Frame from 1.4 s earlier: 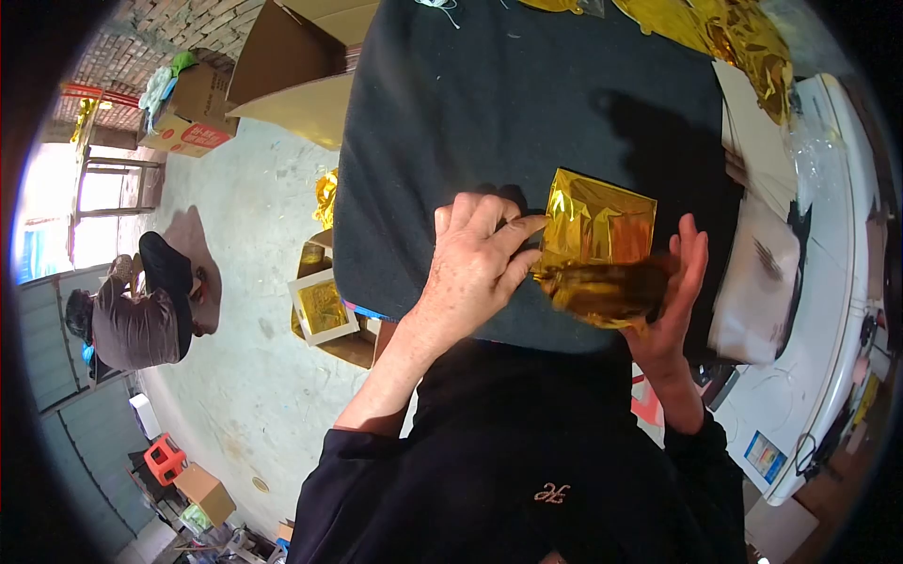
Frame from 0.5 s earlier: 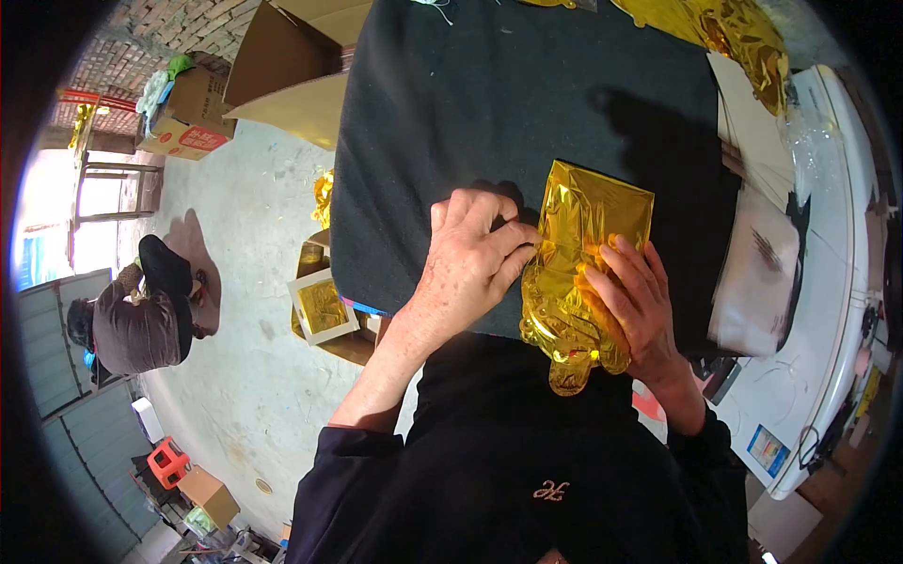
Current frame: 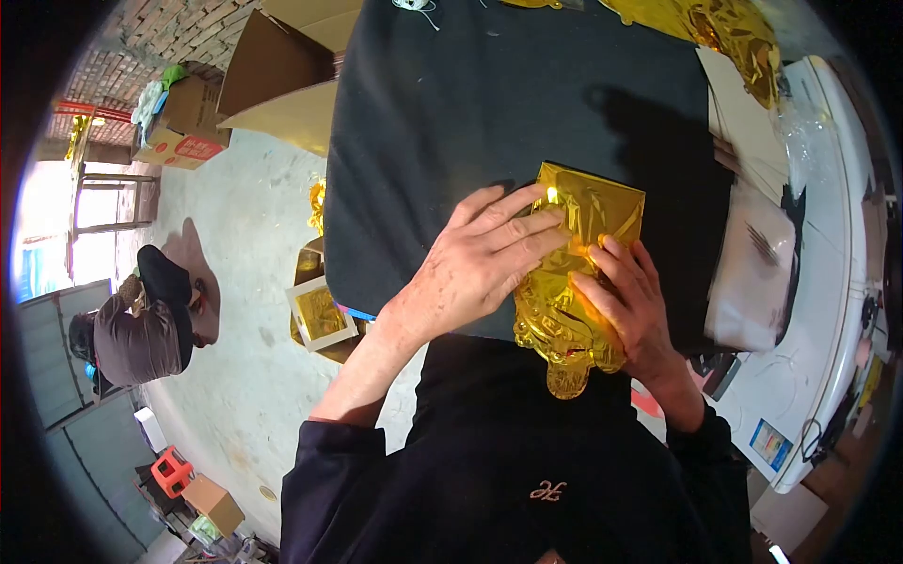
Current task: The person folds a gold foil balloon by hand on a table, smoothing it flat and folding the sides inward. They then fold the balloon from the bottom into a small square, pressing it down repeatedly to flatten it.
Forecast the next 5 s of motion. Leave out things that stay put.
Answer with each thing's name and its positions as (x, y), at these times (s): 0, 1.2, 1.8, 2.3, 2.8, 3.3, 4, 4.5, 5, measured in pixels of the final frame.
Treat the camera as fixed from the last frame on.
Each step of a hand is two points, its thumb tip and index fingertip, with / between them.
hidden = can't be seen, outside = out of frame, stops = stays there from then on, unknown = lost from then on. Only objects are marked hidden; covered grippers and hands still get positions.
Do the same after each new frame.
gold foil balloon: (578, 271) (590, 227) stops
left hand: (535, 261)/(558, 234) (535, 258)/(545, 184) (528, 257)/(520, 241) (540, 256)/(534, 234) (530, 235)/(529, 215) (596, 274)/(616, 229) (602, 294)/(610, 207) (601, 289)/(607, 207) (588, 271)/(605, 208)
right hand: (581, 313)/(578, 278) (620, 232)/(627, 220) (622, 232)/(625, 220) (625, 235)/(622, 221) (623, 231)/(623, 223) (616, 229)/(623, 226) (629, 234)/(636, 225) (631, 252)/(648, 244) (583, 274)/(625, 207)

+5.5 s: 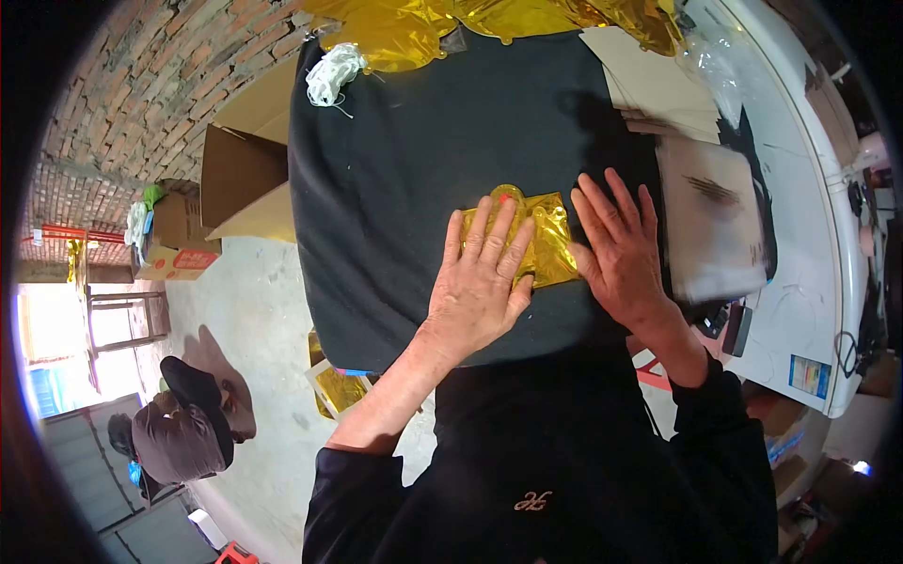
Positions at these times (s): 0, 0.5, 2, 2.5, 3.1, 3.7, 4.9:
right hand: (570, 248)/(578, 194) (590, 229)/(581, 202) (525, 229)/(520, 202) (522, 220)/(520, 186) (533, 221)/(527, 187) (535, 225)/(516, 201) (525, 221)/(526, 216)

